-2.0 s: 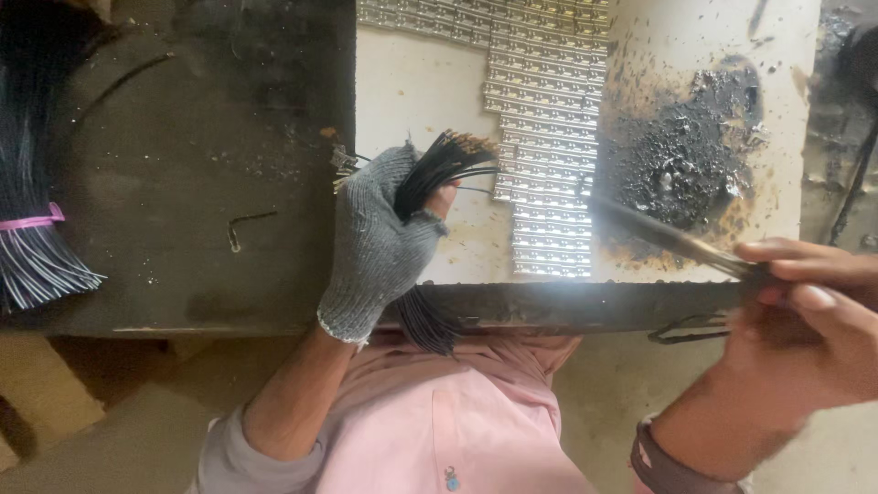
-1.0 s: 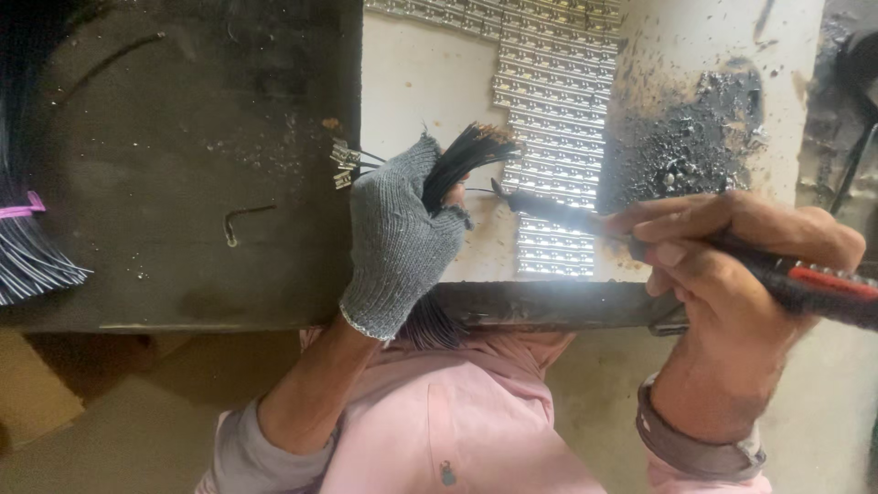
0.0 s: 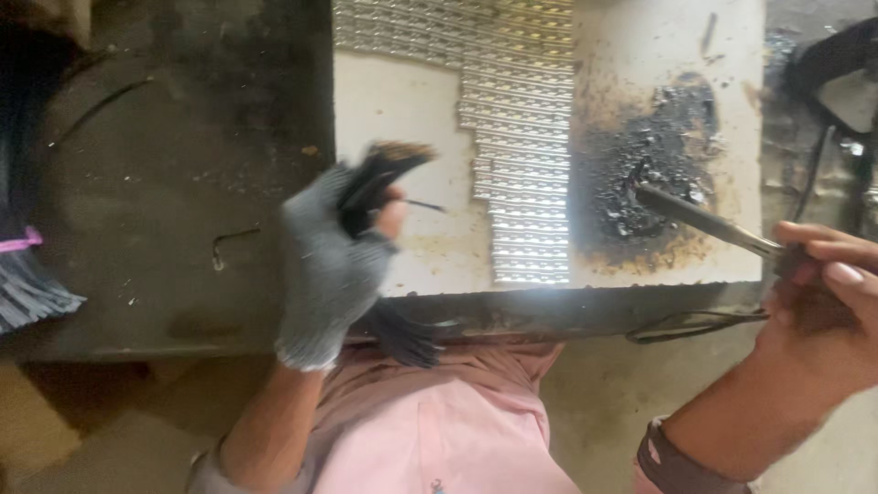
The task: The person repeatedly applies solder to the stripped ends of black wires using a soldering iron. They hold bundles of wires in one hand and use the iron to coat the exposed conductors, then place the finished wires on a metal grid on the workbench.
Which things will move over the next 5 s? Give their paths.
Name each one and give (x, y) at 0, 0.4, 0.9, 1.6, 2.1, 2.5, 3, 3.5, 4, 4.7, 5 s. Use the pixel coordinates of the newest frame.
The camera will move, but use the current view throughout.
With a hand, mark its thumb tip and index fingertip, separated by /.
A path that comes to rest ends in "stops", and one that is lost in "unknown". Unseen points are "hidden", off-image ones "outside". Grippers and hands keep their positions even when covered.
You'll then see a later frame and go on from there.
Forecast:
soldering iron with black and red handle: (793, 259) (670, 253) (639, 240) (746, 234) (789, 259) (731, 253) (646, 220) (630, 214) (819, 254) (776, 250) (670, 221)
bundle of black wires with stripped ends: (357, 222) (399, 210) (410, 210) (415, 206) (256, 188) (400, 198) (411, 193) (418, 196) (415, 192) (371, 197) (405, 181)
left hand: (396, 195)/(395, 188) (438, 184)/(435, 173) (432, 187)/(435, 162) (432, 190)/(430, 168) (298, 137)/(291, 138) (438, 169)/(439, 156) (448, 168)/(442, 157) (442, 168)/(437, 167) (433, 168)/(437, 161) (414, 167)/(418, 156) (439, 157)/(436, 153)
right hand: (842, 277)/(812, 276) (696, 239)/(696, 261) (659, 217)/(657, 238) (772, 248)/(748, 256) (833, 275)/(811, 273) (775, 256)/(765, 268) (665, 201)/(664, 217) (659, 200)/(643, 201) (849, 274)/(825, 273) (816, 262)/(799, 269) (684, 203)/(697, 215)

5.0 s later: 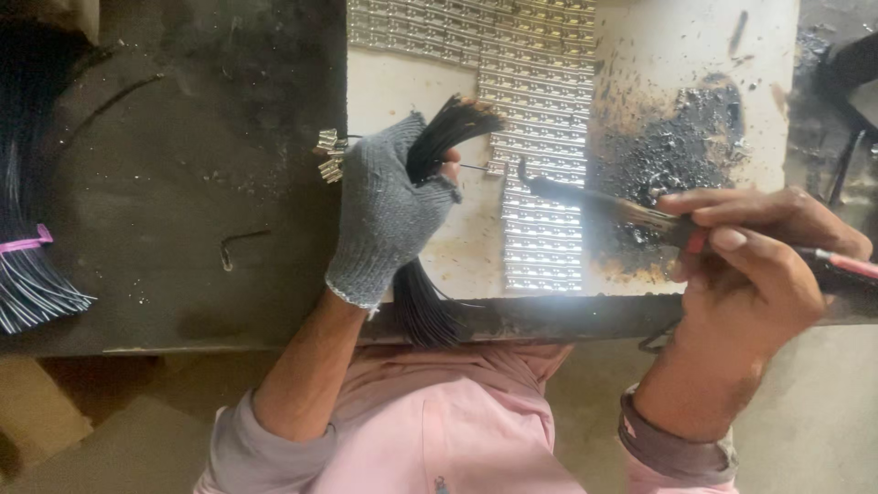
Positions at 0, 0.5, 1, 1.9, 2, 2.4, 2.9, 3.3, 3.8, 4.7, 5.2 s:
soldering iron with black and red handle: (693, 233) (658, 209) (757, 214) (818, 288) (799, 299) (726, 349) (685, 369) (664, 360) (684, 352) (825, 293) (686, 350)
bundle of black wires with stripped ends: (417, 182) (437, 183) (437, 179) (210, 200) (239, 192) (399, 292) (427, 302) (432, 297) (433, 298) (395, 291) (439, 283)
left hand: (453, 159)/(450, 154) (456, 161)/(451, 159) (458, 162)/(443, 159) (213, 164)/(224, 142) (270, 166)/(271, 158) (447, 269)/(445, 268) (461, 279)/(459, 266) (458, 282)/(457, 270) (454, 283)/(456, 271) (438, 268)/(437, 266) (458, 268)/(462, 259)
right hand: (708, 215)/(722, 229) (686, 191)/(678, 207) (785, 233)/(764, 232) (875, 311)/(844, 305) (855, 318)/(845, 315) (746, 339)/(758, 355) (686, 351)/(710, 372) (675, 360)/(682, 359) (710, 372)/(697, 349) outside/(863, 322) (684, 340)/(711, 351)

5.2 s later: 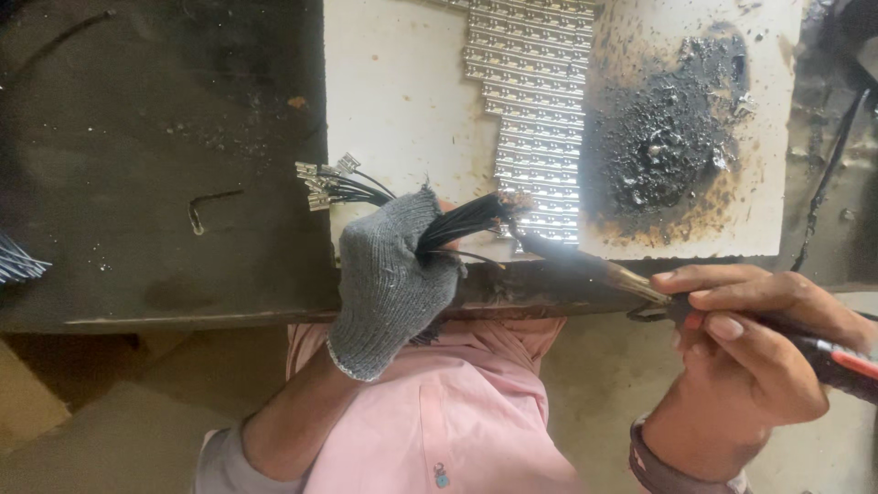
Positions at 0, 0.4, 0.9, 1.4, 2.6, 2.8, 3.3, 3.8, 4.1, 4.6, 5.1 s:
soldering iron with black and red handle: (689, 309) (663, 305) (814, 283) (815, 222) (662, 296) (662, 295) (819, 243) (810, 248) (732, 283) (698, 273) (674, 268)
bundle of black wires with stripped ends: (428, 247) (432, 248) (432, 245) (232, 208) (437, 235) (439, 231) (398, 240) (362, 231) (389, 223) (404, 220) (415, 218)
left hand: (448, 231)/(453, 221) (446, 242)/(448, 223) (445, 239)/(447, 222) (268, 162)/(265, 156) (456, 230)/(442, 220) (457, 226)/(441, 220) (426, 208)/(422, 224) (410, 203)/(405, 198) (427, 205)/(431, 191) (450, 196)/(443, 189) (448, 198)/(439, 186)
right hand: (687, 298)/(716, 308) (690, 309)/(679, 296) (837, 305)/(817, 306) outside/(850, 249) (676, 309)/(665, 286) (679, 316)/(665, 298) outside/(856, 263) (862, 260)/(844, 273) (753, 265)/(774, 283) (701, 257)/(728, 270) (694, 258)/(707, 291)

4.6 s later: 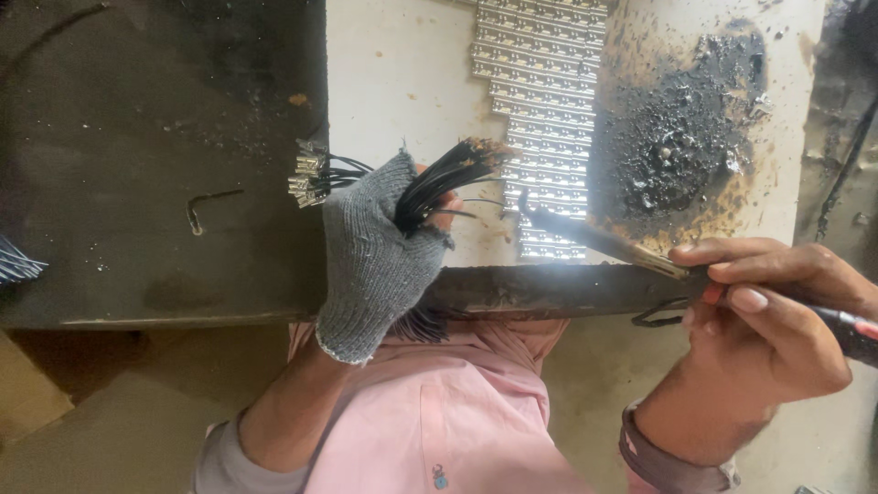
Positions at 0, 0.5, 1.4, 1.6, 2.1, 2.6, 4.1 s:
soldering iron with black and red handle: (709, 283) (684, 277) (830, 236) (839, 243) (714, 266) (687, 247) (766, 252)
bundle of black wires with stripped ends: (407, 222) (419, 219) (221, 194) (320, 218) (416, 203) (425, 204) (401, 193)
left hand: (455, 198)/(448, 190) (453, 199)/(444, 187) (325, 152)/(323, 143) (364, 163)/(365, 162) (457, 183)/(448, 170) (460, 177)/(448, 165) (450, 170)/(450, 157)
right hand: (713, 266)/(741, 280) (706, 266)/(719, 301) outside/(861, 260) outside/(875, 262) (713, 256)/(751, 265) (697, 231)/(713, 243) (788, 247)/(798, 259)

